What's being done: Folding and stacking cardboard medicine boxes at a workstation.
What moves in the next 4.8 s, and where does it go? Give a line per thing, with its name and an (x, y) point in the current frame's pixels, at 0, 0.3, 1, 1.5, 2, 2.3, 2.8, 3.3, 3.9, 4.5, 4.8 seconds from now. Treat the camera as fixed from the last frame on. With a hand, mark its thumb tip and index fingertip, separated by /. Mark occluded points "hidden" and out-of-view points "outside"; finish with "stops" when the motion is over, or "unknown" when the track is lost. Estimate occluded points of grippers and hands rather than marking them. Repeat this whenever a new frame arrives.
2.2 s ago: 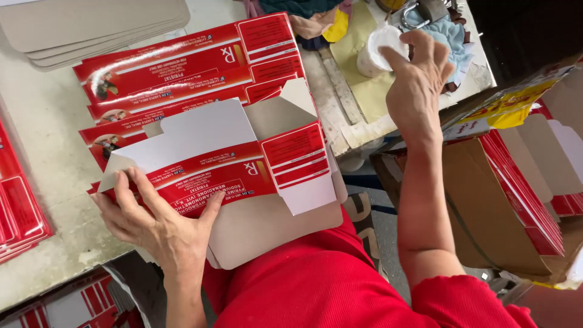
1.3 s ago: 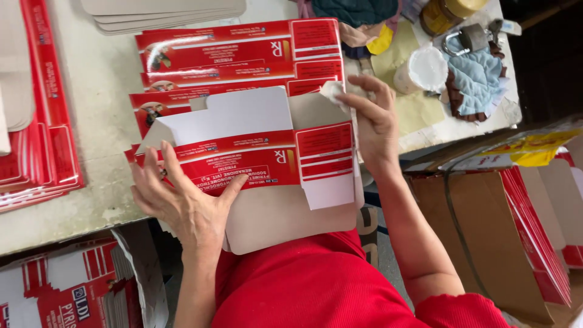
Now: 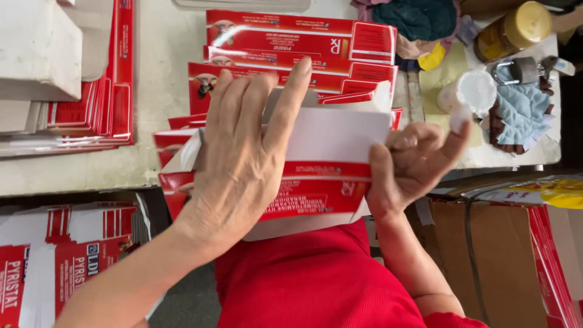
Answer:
red and white medicine carton: (296, 173) (301, 187) (293, 196) (306, 196) (283, 179) (286, 179) (288, 179) (287, 181) (286, 181) (287, 177) (294, 175)
teal and pink cloth pad: (412, 26) (412, 26) (412, 26) (412, 26) (412, 26) (412, 26) (363, 106) (337, 138) (396, 48) (412, 42) (437, 35)
left hand: (268, 122)/(300, 68) (300, 135)/(299, 93) (296, 192)/(272, 190) (302, 181)/(281, 190) (270, 183)/(260, 122) (274, 178)/(272, 119) (274, 182)/(271, 143) (274, 179)/(272, 147) (278, 185)/(275, 148) (277, 182)/(277, 142) (279, 174)/(284, 135)
right hand: (371, 142)/(459, 116) (367, 166)/(431, 112) (293, 126)/(245, 79) (366, 122)/(381, 67) (323, 109)/(327, 73) (392, 41)/(408, 10) (382, 122)/(379, 79) (328, 114)/(326, 91) (402, 23)/(416, 6) (348, 158)/(357, 98) (398, 30)/(403, 18)

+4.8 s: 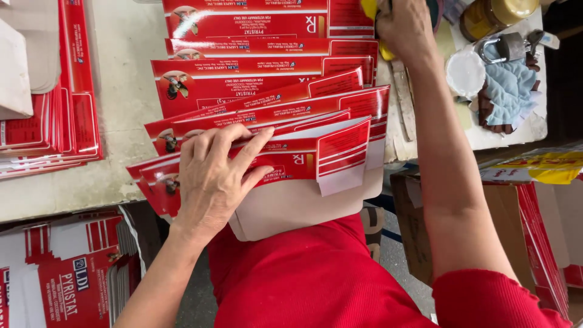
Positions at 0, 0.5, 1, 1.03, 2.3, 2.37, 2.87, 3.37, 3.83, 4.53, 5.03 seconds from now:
stack of folded red cartons: (269, 73) (269, 73) (269, 73) (269, 73) (280, 178) (274, 176) (219, 89) (274, 122) (271, 82) (160, 142) (166, 119)
teal and pink cloth pad: (428, 14) (321, 106) (365, 19) (362, 22) (319, 7) stops
left hand: (267, 170)/(270, 130) (267, 171)/(260, 137) (260, 184)/(260, 114) (259, 183)/(259, 113) (258, 199)/(231, 159) (250, 198)/(223, 151) (227, 99)/(168, 30) (210, 145)/(172, 76) (206, 148)/(160, 45) (113, 196)/(31, 75) (119, 161)/(3, 70)
right hand: (387, 10)/outside (333, 134)/(302, 101) outside/(323, 1) outside/(306, 1) (331, 192)/(285, 92) (331, 179)/(290, 76) (248, 135)/outside (303, 112)/outside outside (339, 120)/outside (347, 108)/outside

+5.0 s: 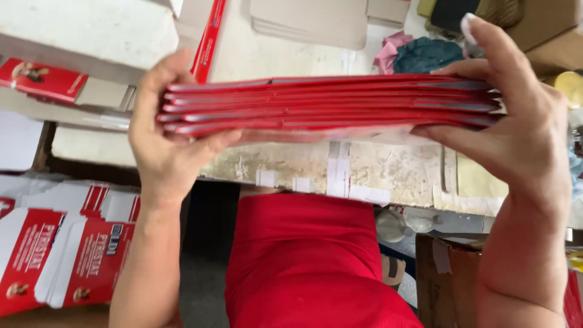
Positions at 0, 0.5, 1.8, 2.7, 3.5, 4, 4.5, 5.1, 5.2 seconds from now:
stack of folded red cartons: (323, 108) (334, 117) (307, 148) (336, 119) (336, 108) (335, 107) (347, 122) (330, 167) (331, 162)
left hand: (240, 137)/(183, 60) (264, 148)/(233, 95) (192, 181)/(172, 138) (247, 137)/(207, 100) (225, 176)/(200, 126) (169, 124)/(196, 49) (252, 143)/(201, 65) (326, 125)/(322, 89) (332, 131)/(322, 105)
right hand: (414, 145)/(472, 34) (414, 134)/(458, 35) (432, 163)/(457, 52) (432, 132)/(511, 59) (422, 152)/(498, 77) (417, 154)/(495, 75) (427, 159)/(503, 71) (374, 150)/(388, 85) (374, 147)/(391, 80)

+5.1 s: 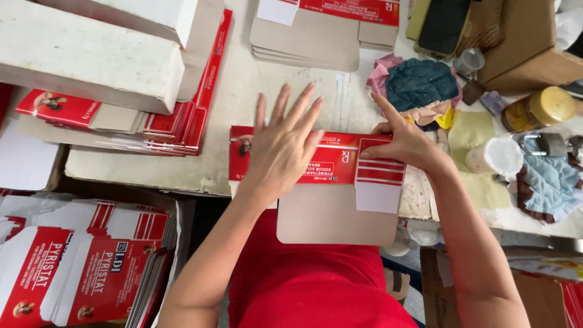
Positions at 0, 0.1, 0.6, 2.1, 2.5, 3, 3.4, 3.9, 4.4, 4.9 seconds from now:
stack of folded red cartons: (323, 173) (325, 169) (326, 173) (246, 133) stops
red and white medicine carton: (319, 26) (319, 26) (319, 26) (385, 153) (318, 159) (321, 158) (348, 160) (341, 173) (337, 170) (335, 172)
left hand: (317, 133)/(311, 100) (324, 139)/(313, 115) (324, 148)/(315, 123) (292, 142)/(285, 111) (245, 137)/(264, 122) (234, 144)/(248, 123) (275, 162)/(266, 126) (305, 187)/(276, 138) (306, 185)/(276, 141) (303, 183)/(266, 146)
right hand: (367, 156)/(377, 94) (367, 153)/(380, 89) (336, 68)/(349, 4) (487, 162)/(548, 118) (376, 161)/(417, 124) (359, 156)/(409, 119) (365, 155)/(416, 115) (507, 160)/(495, 135) (447, 146)/(443, 134) (435, 149)/(431, 145)

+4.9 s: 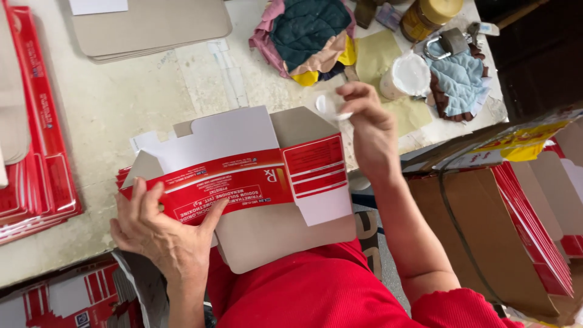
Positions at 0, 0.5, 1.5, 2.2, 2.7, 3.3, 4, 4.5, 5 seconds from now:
red and white medicine carton: (246, 187) (246, 186) (256, 203) (267, 206) (237, 197) (237, 193) (300, 203) stops
red and white medicine carton: (150, 22) (150, 22) (150, 22) (150, 22) (150, 22) (150, 18) (208, 149) (303, 155) (301, 176)
left hand: (226, 201)/(157, 185) (226, 198)/(164, 198) (226, 183)/(212, 158) (252, 200)/(237, 202) (201, 171)/(193, 137) (212, 161)/(189, 136) (206, 169)/(194, 155) (167, 172)/(124, 140) (138, 166)/(149, 157)
right hand: (345, 112)/(337, 113) (193, 172)/(142, 165) (287, 208)/(269, 133) (276, 162)/(235, 78) (274, 132)/(248, 101) (187, 52)/outside (293, 88)/(311, 17) unknown

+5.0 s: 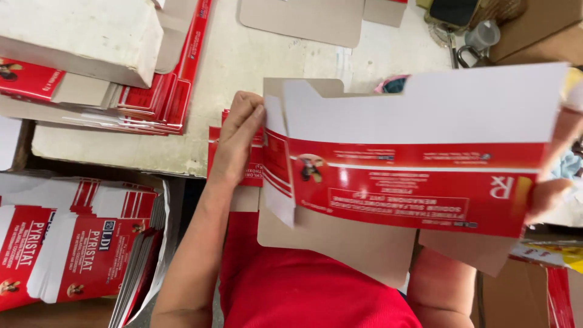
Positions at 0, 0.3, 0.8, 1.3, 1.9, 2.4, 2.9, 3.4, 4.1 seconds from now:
teal and pink cloth pad: (394, 85) (394, 85) (394, 85) (394, 85) (394, 85) (430, 82) (389, 69) stops
red and white medicine carton: (401, 178) (332, 161) (384, 148) (336, 152) (328, 160) (332, 163) (360, 146) (331, 158) (311, 163)
left hand: (263, 114)/(272, 111) (242, 106)/(259, 94) (263, 144)/(293, 120) (244, 142)/(219, 84) (292, 174)/(251, 131) (290, 175)/(251, 131) (292, 173)/(256, 130) (291, 174)/(249, 131) (292, 176)/(250, 151)
right hand: (528, 199)/outside (410, 160)/(444, 101) (424, 156)/(479, 113) (357, 156)/(398, 117) (421, 130)/(462, 95) (454, 105)/(501, 70) (438, 134)/(417, 119) (442, 132)/(424, 133) (346, 143)/(331, 121)

